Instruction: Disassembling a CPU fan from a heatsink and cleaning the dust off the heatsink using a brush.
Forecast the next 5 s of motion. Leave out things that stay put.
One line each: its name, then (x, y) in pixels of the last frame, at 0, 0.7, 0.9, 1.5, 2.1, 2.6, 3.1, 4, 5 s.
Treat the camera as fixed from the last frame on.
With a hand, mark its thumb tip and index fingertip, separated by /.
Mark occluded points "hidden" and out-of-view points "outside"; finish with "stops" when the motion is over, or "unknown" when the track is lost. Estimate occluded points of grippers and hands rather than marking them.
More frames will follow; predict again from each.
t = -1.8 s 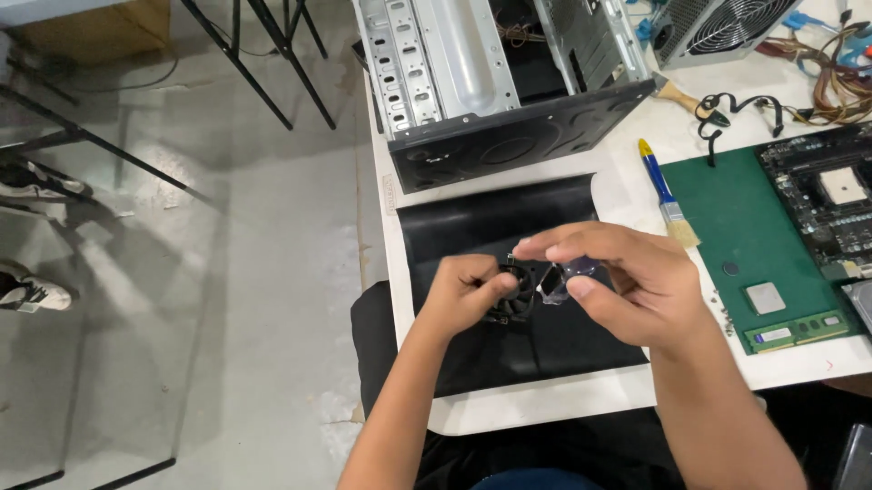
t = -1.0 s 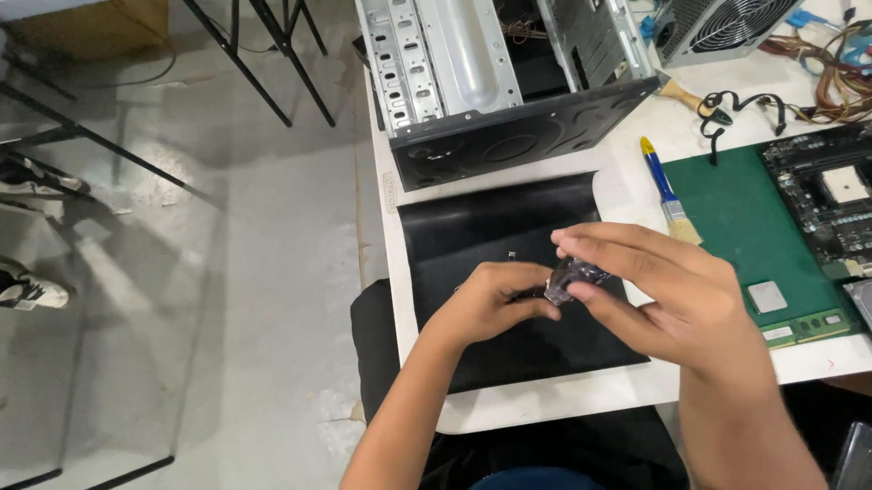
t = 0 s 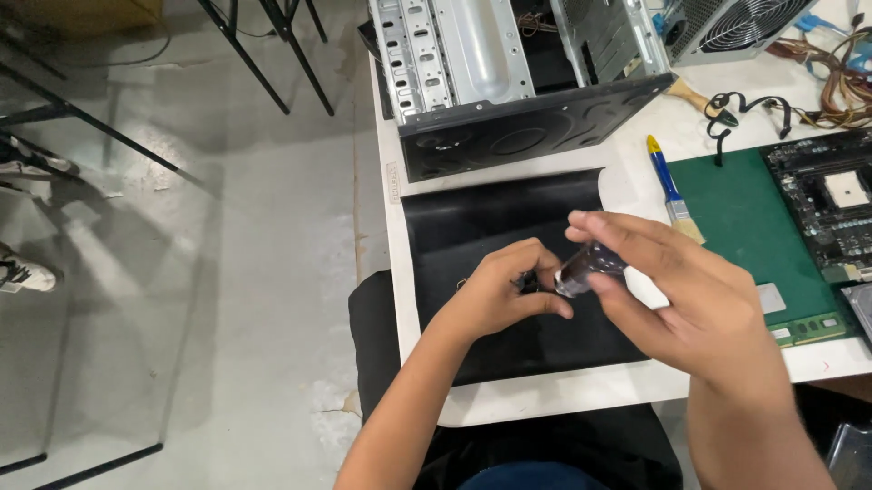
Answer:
screwdriver with clear dark handle: (578, 274) (589, 274) (570, 276) (586, 277) (587, 264) (592, 200) (591, 195) (609, 184) (577, 202)
left hand: (572, 310)/(549, 288) (560, 299)/(572, 292) (575, 320)/(549, 285) (563, 320)/(573, 279) (564, 321)/(573, 265) (572, 256)/(578, 243) (563, 250)/(572, 237) (556, 248)/(564, 238) (550, 253)/(559, 241)
right hand: (588, 273)/(594, 228) (569, 275)/(582, 231) (562, 288)/(574, 235) (565, 291)/(587, 221) (588, 280)/(617, 199) (596, 209)/(623, 133) (593, 203)/(619, 134) (575, 215)/(583, 206) (602, 195)/(583, 163)

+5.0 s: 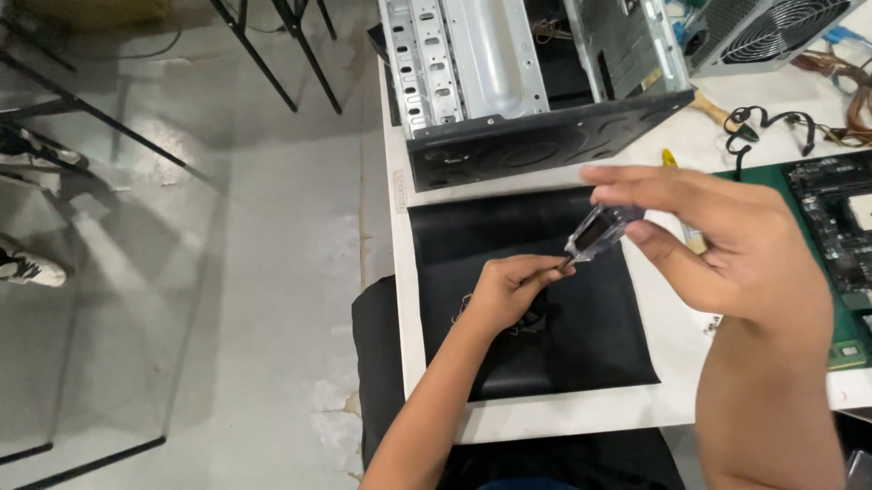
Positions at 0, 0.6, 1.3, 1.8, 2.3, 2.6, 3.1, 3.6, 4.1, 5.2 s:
screwdriver with clear dark handle: (591, 237) (605, 235) (606, 241) (593, 231) (601, 242) (538, 235) (590, 223) (621, 231) (750, 178) (648, 256)
small black CPU fan with cable: (527, 314) (527, 314) (527, 314) (527, 314) (527, 314) (527, 314) (527, 314) (527, 314) (526, 310) (585, 244)
left hand: (559, 275)/(569, 263) (565, 274)/(573, 263) (585, 284)/(570, 258) (587, 286)/(584, 244) (572, 268)/(586, 264) (583, 280)/(570, 244) (571, 267)/(584, 263) (583, 303)/(562, 248) (531, 348)/(530, 275) (581, 285)/(596, 217)
right hand: (619, 231)/(600, 197) (609, 239)/(608, 184) (581, 238)/(590, 187) (571, 230)/(575, 194) (574, 230)/(582, 190) (568, 237)/(576, 188) (573, 238)/(616, 145) (587, 238)/(625, 179) (692, 206)/(733, 148) (642, 275)/(657, 265)

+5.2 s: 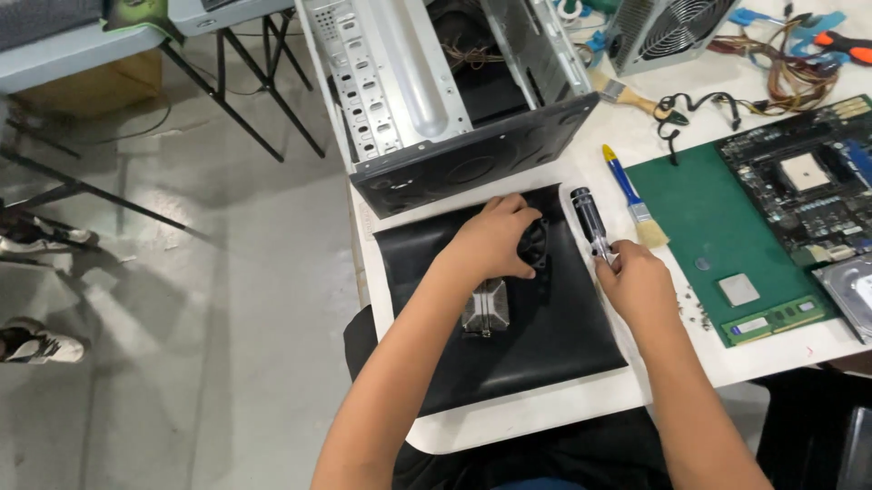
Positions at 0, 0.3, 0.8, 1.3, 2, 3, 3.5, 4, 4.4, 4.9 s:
screwdriver with clear dark handle: (599, 245) (609, 240) (589, 199) (578, 204) stops
small black CPU fan with cable: (531, 242) (549, 247) (538, 246) stops
square finned aluminium heatsink: (486, 305) (486, 305) (486, 305) (486, 305) (486, 305) (488, 301) (482, 316) (487, 324) stops
metal heatsink retention clip: (486, 308) (486, 308) (486, 308) (486, 308) (486, 305) (431, 267) stops
paintbrush with blue and yellow handle: (631, 196) (631, 196) (631, 196) (631, 196) (631, 196) (631, 196) (639, 187) (564, 304) (544, 310) (543, 304)
left hand: (530, 279)/(535, 216) (542, 281)/(560, 222) (483, 343)/(456, 269) (474, 311)/(444, 282) (485, 353)/(502, 261) (522, 322)/(466, 268) (487, 342)/(463, 270) (479, 357)/(468, 278) (483, 356)/(464, 299) (481, 357)/(460, 301)
right hand: (597, 264)/(611, 252) (609, 256)/(621, 245) (589, 214)/(601, 204) (552, 297)/(558, 291) (611, 351)/(609, 347) (644, 321)/(640, 323) (625, 174)/(652, 178) (578, 295)/(580, 290) (547, 307)/(554, 300) (547, 304)/(556, 296)

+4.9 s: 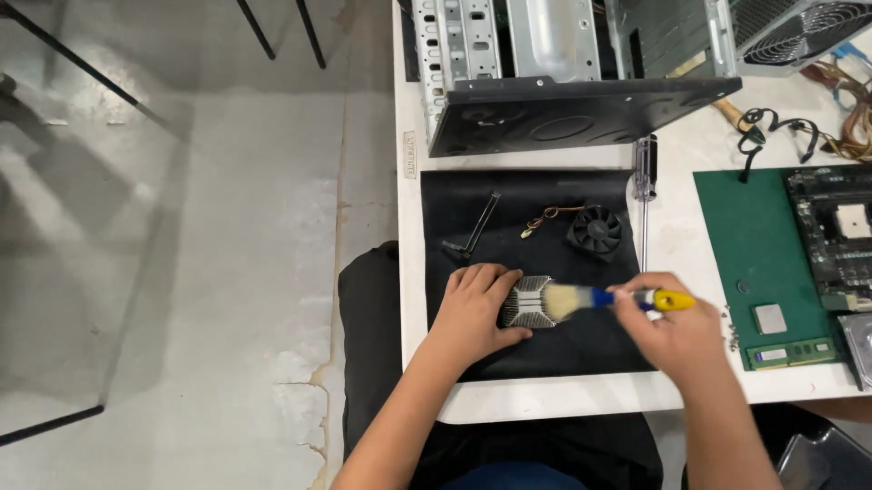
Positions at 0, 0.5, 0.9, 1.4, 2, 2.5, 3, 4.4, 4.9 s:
square finned aluminium heatsink: (529, 302) (528, 303) (527, 301) (520, 306) (516, 308) (519, 309) (518, 305) (519, 306) (522, 320)
paintbrush with blue and yellow handle: (610, 297) (614, 282) (610, 295) (611, 317) (618, 317) (621, 312) (613, 308) (637, 301) (630, 323)
left hand: (525, 337)/(518, 273) (526, 337)/(519, 272) (525, 337)/(518, 271) (552, 361)/(499, 266) (512, 344)/(507, 274) (512, 346)/(509, 275) (516, 345)/(510, 274) (527, 344)/(508, 278) (520, 351)/(526, 279)
right hand: (623, 299)/(631, 292) (618, 284)/(625, 283) (618, 296)/(626, 292) (622, 318)/(628, 311) (622, 312)/(629, 307) (616, 302)/(624, 298) (622, 305)/(629, 304) (642, 296)/(646, 295) (631, 321)/(636, 316)

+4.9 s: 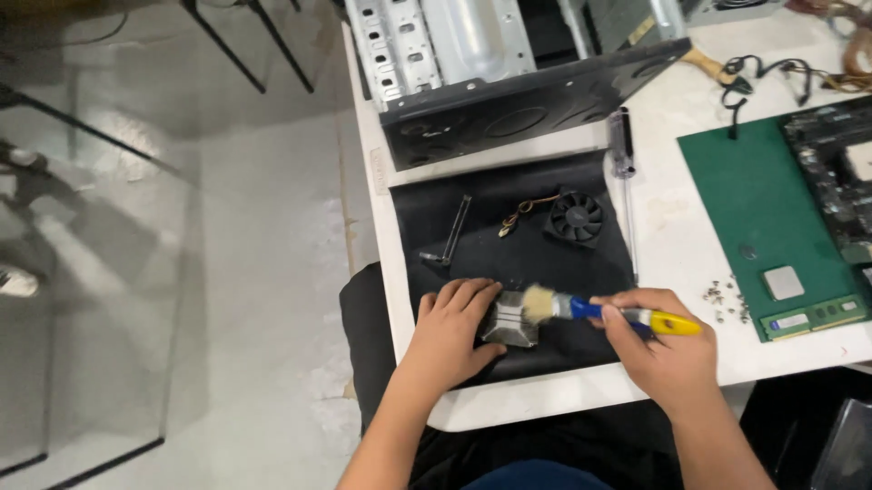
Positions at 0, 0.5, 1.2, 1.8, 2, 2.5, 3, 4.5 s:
paintbrush with blue and yellow handle: (605, 312) (529, 331) (590, 297) (604, 322) (607, 314) (574, 294) (562, 303) (579, 310)
left hand: (501, 353)/(495, 281) (502, 356)/(487, 291) (498, 357)/(483, 294) (500, 355)/(486, 293) (500, 355)/(486, 293) (498, 355)/(486, 293) (496, 357)/(483, 293) (570, 435)/(536, 366)
right hand: (600, 312)/(608, 305) (536, 330)/(543, 319) (582, 309)/(590, 299) (603, 318)/(609, 311) (602, 316)/(612, 304) (563, 295)/(570, 293) (526, 312)/(533, 310) (541, 318)/(549, 319)

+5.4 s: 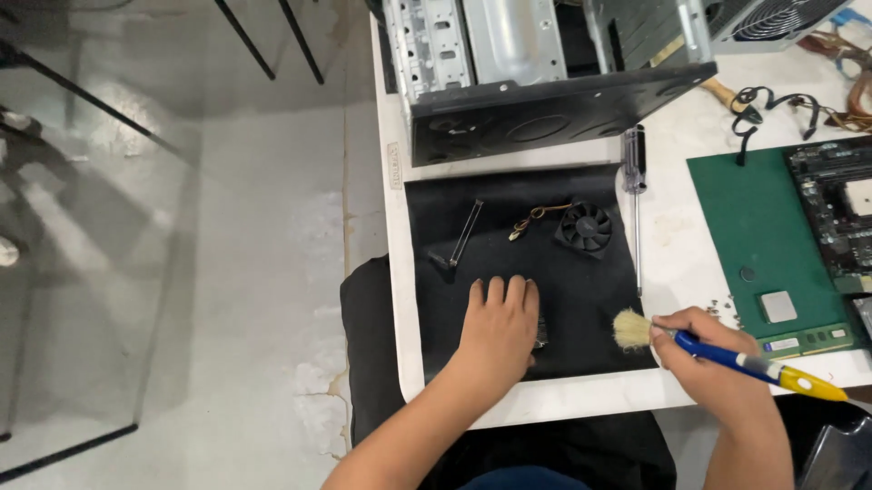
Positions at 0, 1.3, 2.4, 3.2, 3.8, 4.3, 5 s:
square finned aluminium heatsink: (531, 324) (503, 318) (501, 320) (503, 316) (502, 318) stops
paintbrush with blue and yellow handle: (715, 354) (585, 316) (582, 311) (592, 321) (597, 323) (592, 325) (614, 324)
left hand: (526, 355)/(526, 289) (485, 353)/(479, 292) (488, 354)/(480, 293) (487, 355)/(481, 293) stops
right hand: (658, 334)/(655, 332) (549, 317)/(553, 310) (549, 310)/(555, 305) (550, 317)/(550, 315) (550, 315)/(549, 308) (548, 316)/(546, 315) (561, 314)/(556, 305)

